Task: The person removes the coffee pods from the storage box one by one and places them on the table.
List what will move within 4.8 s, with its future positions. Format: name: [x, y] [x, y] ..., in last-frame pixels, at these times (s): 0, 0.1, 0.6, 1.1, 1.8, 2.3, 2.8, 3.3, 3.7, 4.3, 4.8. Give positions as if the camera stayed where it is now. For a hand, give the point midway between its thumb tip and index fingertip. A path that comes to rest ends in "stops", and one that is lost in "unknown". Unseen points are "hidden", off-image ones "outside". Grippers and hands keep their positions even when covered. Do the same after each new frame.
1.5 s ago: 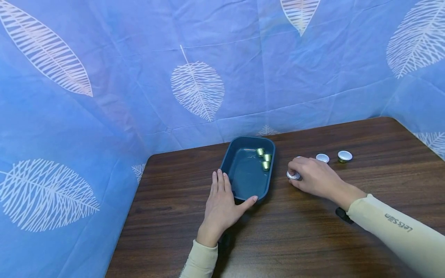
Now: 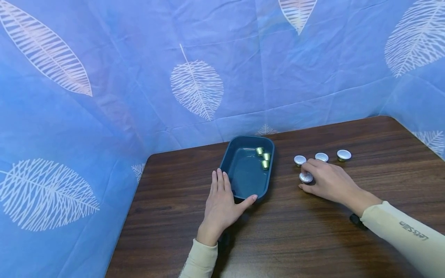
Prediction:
right hand: [307, 182] [306, 182] [305, 179] [301, 174] [290, 165] [278, 163] [267, 164] [259, 165] [256, 169] [257, 172] [256, 174]

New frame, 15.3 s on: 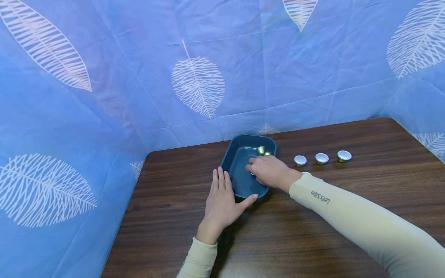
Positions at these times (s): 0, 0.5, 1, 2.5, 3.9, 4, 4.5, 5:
green coffee pod with silver foil lid: [253, 172] [253, 172] [253, 167] [293, 164] [313, 171] [314, 171] [318, 171] [328, 174]
right hand: [256, 175] [255, 173] [256, 169] [296, 167] [317, 176] [318, 176] [322, 176] [330, 179]

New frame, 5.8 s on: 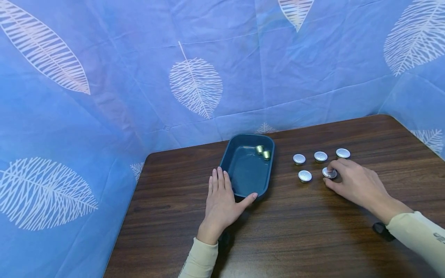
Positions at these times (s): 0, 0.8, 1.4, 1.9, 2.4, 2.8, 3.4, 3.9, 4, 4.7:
right hand: [332, 177] [309, 166] [287, 166] [280, 164] [273, 161] [267, 160] [264, 159] [263, 156] stops

